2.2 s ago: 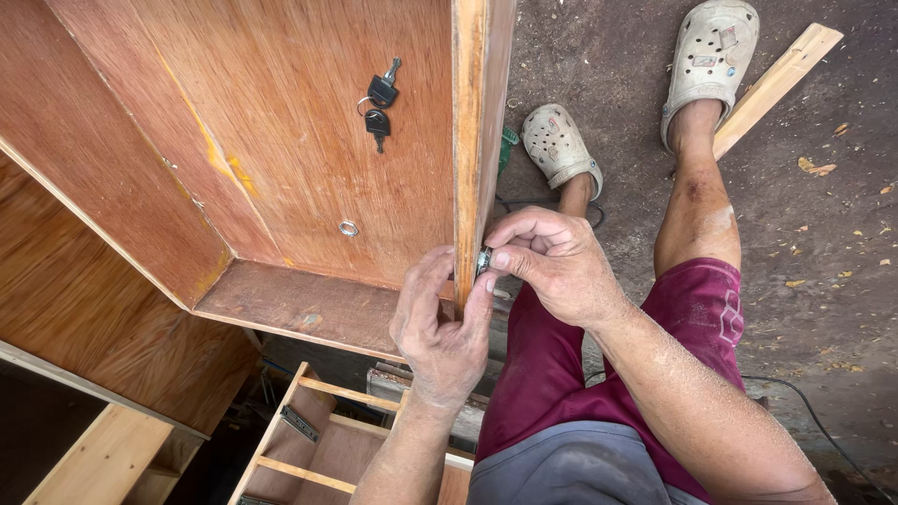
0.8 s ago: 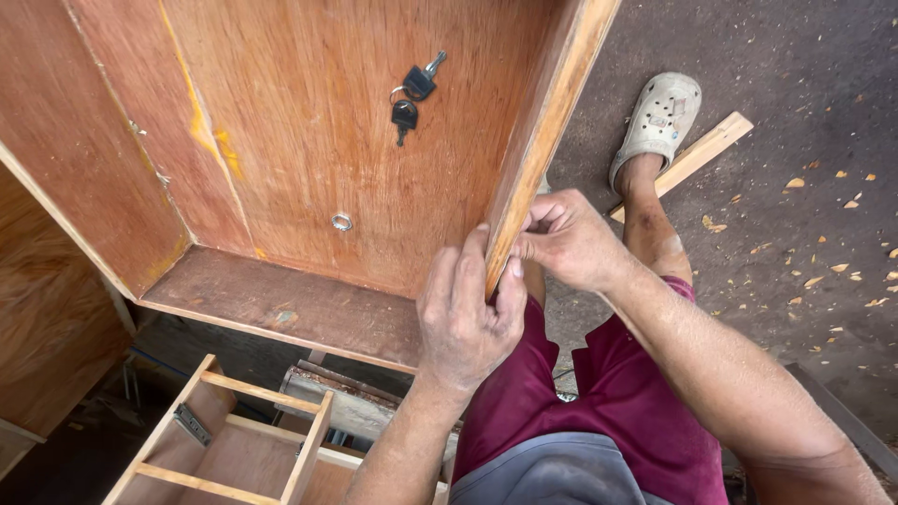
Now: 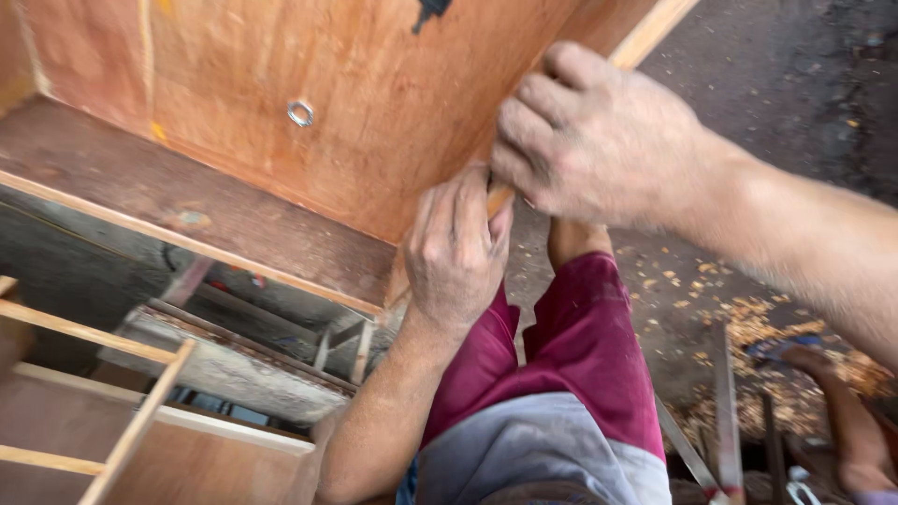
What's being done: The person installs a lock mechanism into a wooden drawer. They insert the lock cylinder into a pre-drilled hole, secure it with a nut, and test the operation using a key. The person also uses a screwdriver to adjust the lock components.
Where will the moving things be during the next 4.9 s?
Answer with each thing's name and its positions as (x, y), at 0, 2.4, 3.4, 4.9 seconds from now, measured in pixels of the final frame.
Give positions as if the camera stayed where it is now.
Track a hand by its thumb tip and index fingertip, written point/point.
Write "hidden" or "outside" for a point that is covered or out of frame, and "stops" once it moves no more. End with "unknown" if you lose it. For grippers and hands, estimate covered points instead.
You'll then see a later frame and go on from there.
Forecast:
wooden drawer: (302, 98) hidden (365, 152) (372, 161)
right hand: (541, 161)/(521, 138) (465, 173)/(463, 161) (489, 189)/(497, 172) (486, 169)/(474, 172)

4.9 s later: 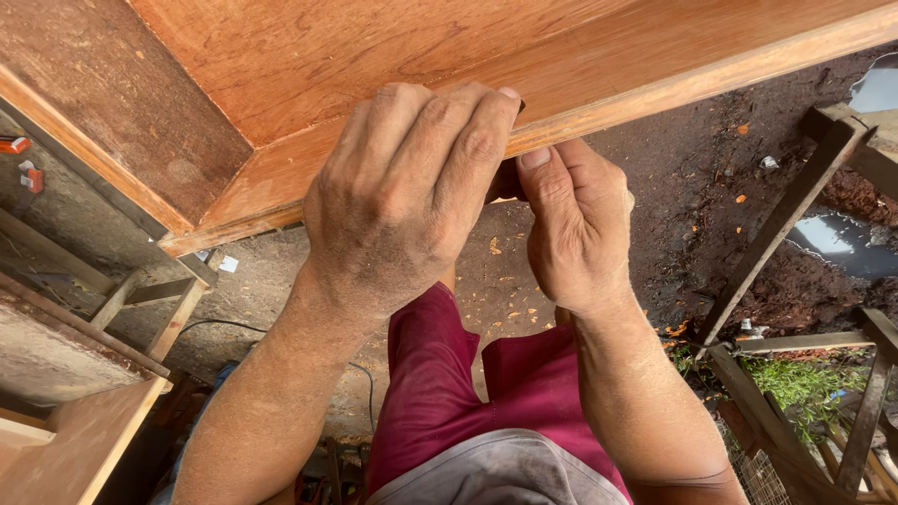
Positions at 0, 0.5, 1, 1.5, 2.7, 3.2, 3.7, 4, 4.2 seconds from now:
wooden drawer: (365, 63) (368, 60) (394, 66) (411, 66) (266, 166) (465, 145) (455, 71) (450, 16) (444, 20)
silver hex nut: hidden hidden hidden hidden hidden hidden outside outside (297, 1)
left hand: (490, 136)/(501, 93) (492, 136)/(506, 95) (517, 157)/(498, 105) (510, 160)/(497, 103) (452, 145)/(462, 98) (498, 216)/(502, 170) (461, 243)/(466, 191) (308, 70)/outside (318, 41)/outside
right hand: (539, 148)/(498, 135) (534, 150)/(502, 145) (531, 139)/(539, 136) (538, 143)/(563, 150) (564, 138)/(568, 117) (541, 211)/(556, 203) (510, 215)/(519, 203) (505, 228)/(494, 201) (510, 235)/(495, 210)

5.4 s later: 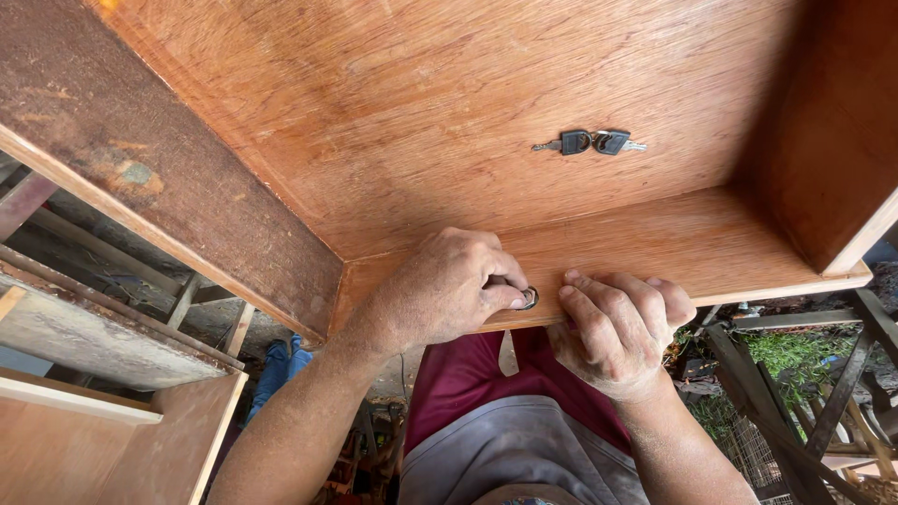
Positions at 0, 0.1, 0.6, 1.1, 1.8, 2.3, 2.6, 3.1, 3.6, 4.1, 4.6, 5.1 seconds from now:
wooden drawer: (477, 119) (477, 118) (475, 123) (476, 117) (473, 113) (478, 116) (483, 118) (496, 122) (504, 136) (585, 116) (605, 133) (602, 135)
silver hex nut: (526, 297) (527, 300) (527, 300) (533, 295) (522, 290) (533, 284) (535, 289) (542, 294) (546, 267) (546, 267) (551, 279) (556, 274)
silver lock cylinder: (528, 297) (528, 300) (528, 300) (526, 296) (523, 291) (531, 291) (536, 291) (542, 296) (563, 277) (594, 289) (600, 305) (601, 298)
left hand: (524, 302)/(522, 293) (528, 303)/(522, 292) (529, 304)/(517, 291) (528, 302)/(523, 293) (516, 297)/(503, 288) (533, 295)/(497, 292) (533, 291)/(517, 291) (533, 292)/(522, 287) (564, 328)/(576, 321) (574, 296)/(602, 295) (579, 313)/(612, 306) (580, 304)/(616, 296)
right hand: (562, 306)/(565, 291) (563, 306)/(567, 292) (562, 304)/(567, 292) (559, 304)/(563, 289) (556, 298)/(563, 283) (559, 302)/(567, 282) (566, 298)/(567, 281) (571, 303)/(567, 284) (605, 289)/(593, 262) (606, 296)/(603, 275) (574, 288)/(569, 281) (587, 290)/(578, 284)

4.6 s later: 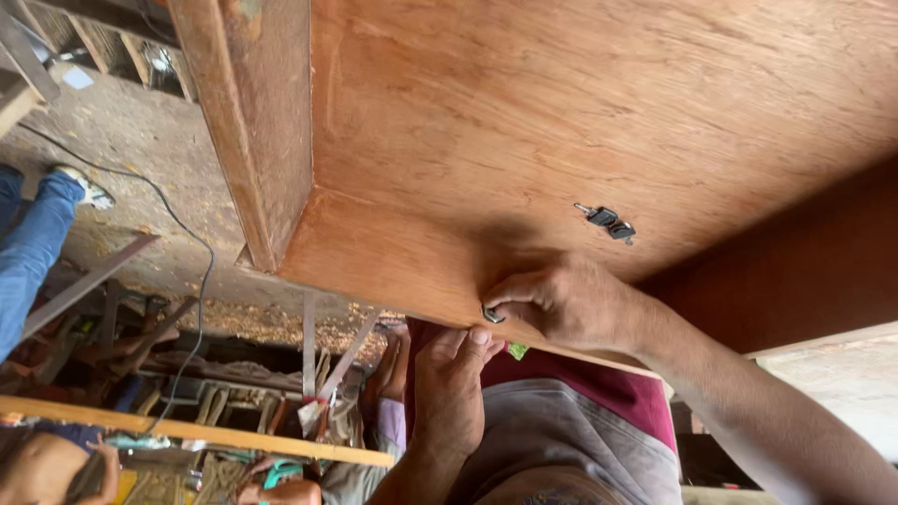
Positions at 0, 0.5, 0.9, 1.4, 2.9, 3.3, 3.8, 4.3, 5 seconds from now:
wooden drawer: (547, 140) (547, 143) (556, 141) (555, 130) (598, 69) outside outside outside outside
silver lock cylinder: (492, 313) (500, 311) (498, 309) hidden (464, 277) (469, 221) (462, 143) outside outside
left hand: (479, 322)/(495, 309) (489, 320)/(505, 305) (489, 320)/(507, 307) (491, 322)/(507, 310) (458, 273)/(470, 278) (459, 225)/(465, 241) (446, 138)/(456, 142) outside outside
right hand: (498, 314)/(491, 302) (507, 316)/(496, 305) (504, 317)/(497, 301) (495, 315)/(511, 297) outside outside unknown

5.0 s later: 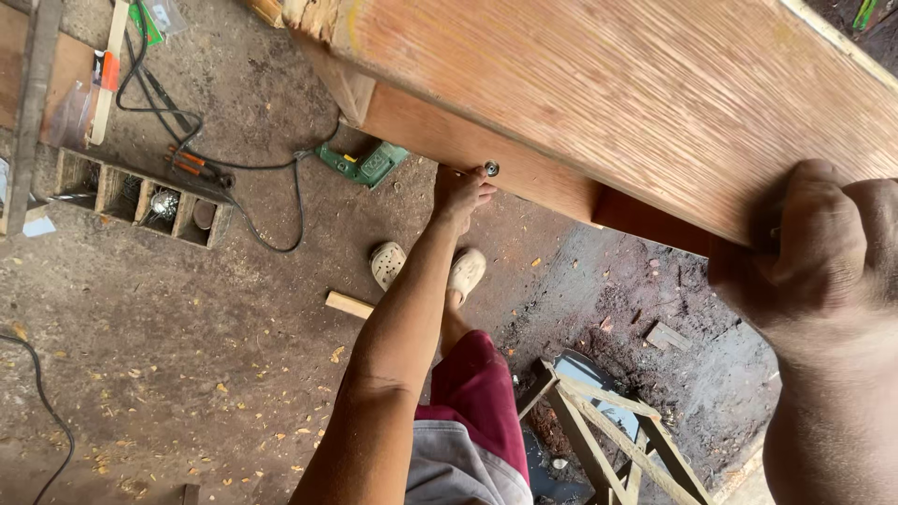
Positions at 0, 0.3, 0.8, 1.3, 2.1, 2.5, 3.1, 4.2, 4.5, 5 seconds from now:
wooden drawer: (617, 112) (596, 112) (606, 147) (687, 132) outside outside outside outside (829, 23) (783, 20)
pair of black-headed keys: hidden hidden hidden hidden (612, 216) (598, 200) (589, 205) hidden hidden hidden
silver lock cylinder: (491, 170) (492, 157) hidden hidden (638, 61) (643, 58) (637, 71) (594, 150) (583, 171) (507, 135)
left hand: (485, 163)/(476, 159) (483, 155)/(487, 164) (486, 150)/(464, 146) (536, 116)/(537, 98) (643, 65)/(628, 49) (649, 64)/(642, 52) (648, 78)/(636, 53) (602, 80)/(661, 88) (629, 87)/(685, 101) (612, 94)/(638, 101)
right hand: (785, 214)/(780, 217) (790, 223)/(778, 219) (773, 268)/(755, 286) (853, 412)/(811, 392) (698, 126)/(640, 134) (691, 119)/(650, 125) (684, 129)/(644, 135) (635, 138)/(605, 144) (642, 167)/(621, 166) (464, 123)/(474, 130)

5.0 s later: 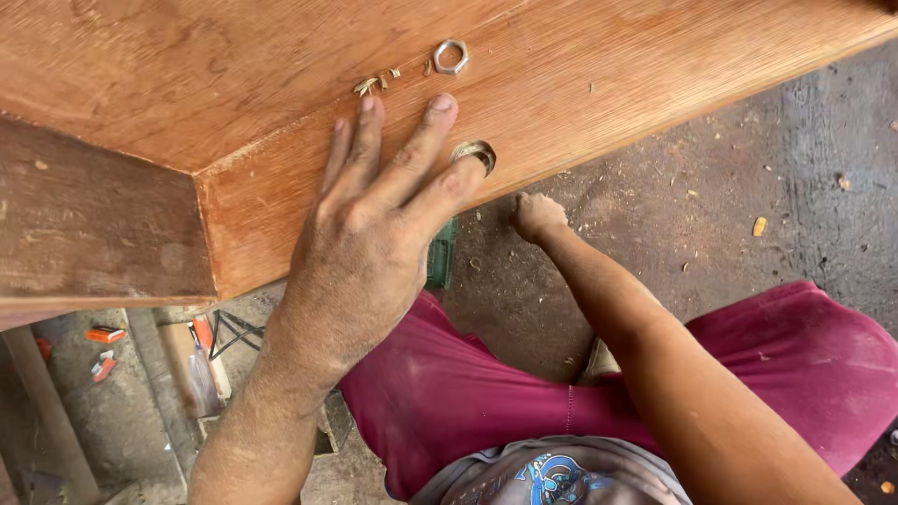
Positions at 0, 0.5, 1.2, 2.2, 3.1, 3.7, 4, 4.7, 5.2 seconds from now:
wooden drawer: (365, 91) (296, 74) outside outside outside outside outside outside outside
pair of black-headed keys: hidden hidden (667, 232) (651, 205) (584, 281) (593, 268) (620, 259) (604, 235) hidden
silver hex nut: (450, 58) (450, 58) (450, 58) (442, 224) (381, 222) (344, 220) hidden hidden hidden
silver lock cylinder: (508, 218) (506, 209) (621, 264) (573, 216) (501, 264) (526, 259) (556, 245) (519, 223) hidden
left hand: (435, 192)/(468, 165) (436, 185)/(461, 156) (441, 209)/(483, 175) (459, 235)/(481, 211) (358, 206)/(349, 154) (345, 260)/(329, 233) (327, 311)/(308, 297) outside outside
right hand: (507, 215)/(522, 209) (509, 216)/(507, 212) (637, 252)/(634, 253) (600, 212)/(602, 211) (511, 283)/(521, 261) (537, 277)/(542, 232) (576, 265)/(578, 228) (557, 242)/(555, 200) outside

